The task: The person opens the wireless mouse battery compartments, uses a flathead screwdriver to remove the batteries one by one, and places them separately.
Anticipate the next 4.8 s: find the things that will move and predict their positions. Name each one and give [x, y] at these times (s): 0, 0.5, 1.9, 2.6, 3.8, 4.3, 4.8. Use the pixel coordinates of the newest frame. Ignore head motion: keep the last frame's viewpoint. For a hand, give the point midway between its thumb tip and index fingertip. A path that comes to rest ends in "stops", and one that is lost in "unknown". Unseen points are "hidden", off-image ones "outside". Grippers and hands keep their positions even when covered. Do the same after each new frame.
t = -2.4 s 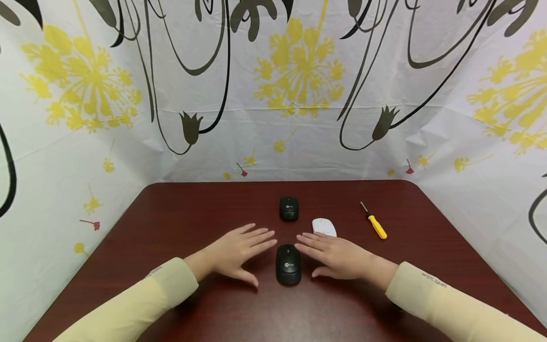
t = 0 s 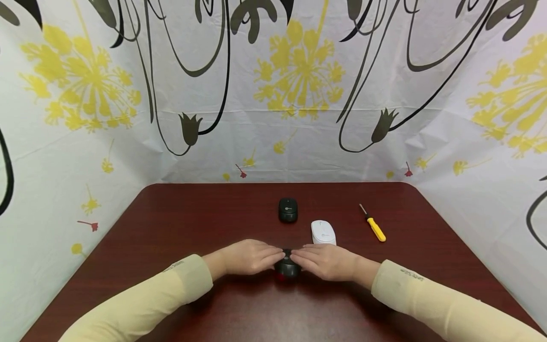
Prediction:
left hand: [285, 261] [284, 253] [282, 244] [284, 252] stops
right hand: [303, 263] [301, 253] [299, 246] [299, 251] [297, 246] [290, 248] [289, 250]

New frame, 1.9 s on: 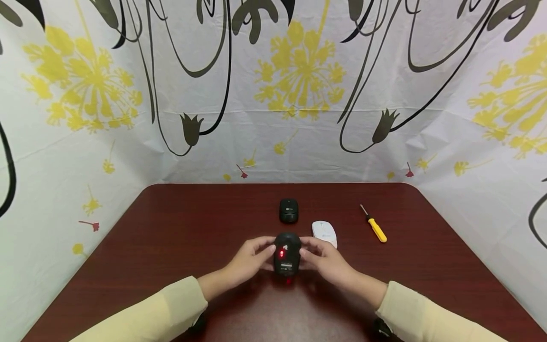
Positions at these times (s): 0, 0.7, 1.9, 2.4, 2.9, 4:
left hand: [283, 245] [285, 252] stops

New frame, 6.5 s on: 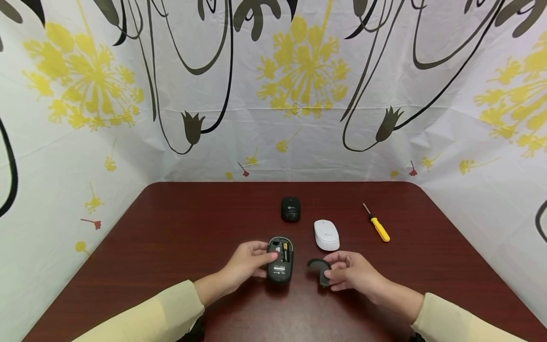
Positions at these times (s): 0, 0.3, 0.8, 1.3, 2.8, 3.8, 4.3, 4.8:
right hand: [328, 267] [328, 271] [329, 273] [329, 274] [332, 271] [372, 223] [390, 216] [390, 223]

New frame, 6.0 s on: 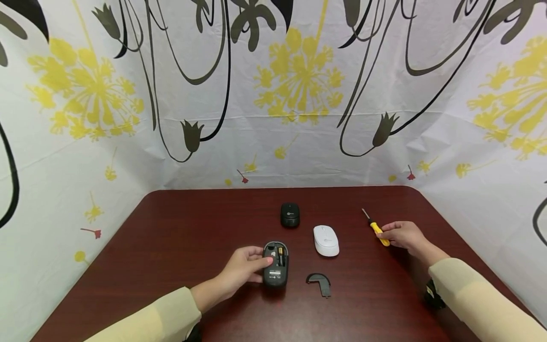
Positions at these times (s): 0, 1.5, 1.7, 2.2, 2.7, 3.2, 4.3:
yellow-handled screwdriver: [375, 228] [351, 217] [348, 217] [337, 221] [320, 228] [309, 230] [290, 234]
right hand: [385, 234] [370, 214] [366, 211] [356, 208] [340, 212] [326, 208] [303, 218]

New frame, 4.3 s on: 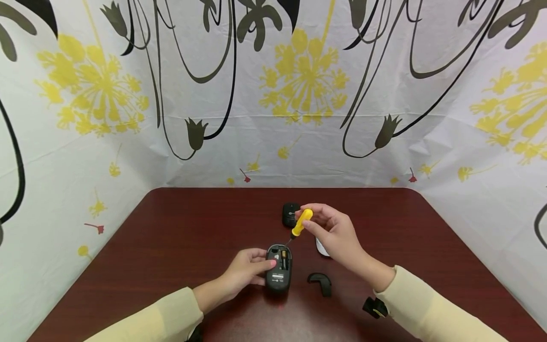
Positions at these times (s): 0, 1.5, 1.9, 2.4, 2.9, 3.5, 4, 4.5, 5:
yellow-handled screwdriver: [297, 230] [291, 239] [293, 235] [299, 229] [304, 227] [302, 232] [301, 235] [301, 237] [300, 240]
right hand: [306, 217] [294, 236] [298, 225] [306, 212] [312, 212] [311, 216] [310, 221] [310, 223] [309, 227]

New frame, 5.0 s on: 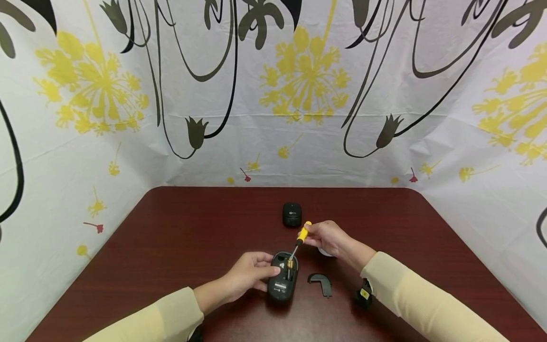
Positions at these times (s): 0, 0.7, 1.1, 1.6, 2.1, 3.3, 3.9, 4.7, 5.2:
yellow-handled screwdriver: [301, 239] [301, 235] [302, 229] [313, 219] [333, 211] [360, 223] [359, 231] [357, 233] [356, 234]
right hand: [310, 227] [310, 222] [313, 214] [323, 201] [340, 195] [365, 206] [365, 217] [364, 223] [362, 225]

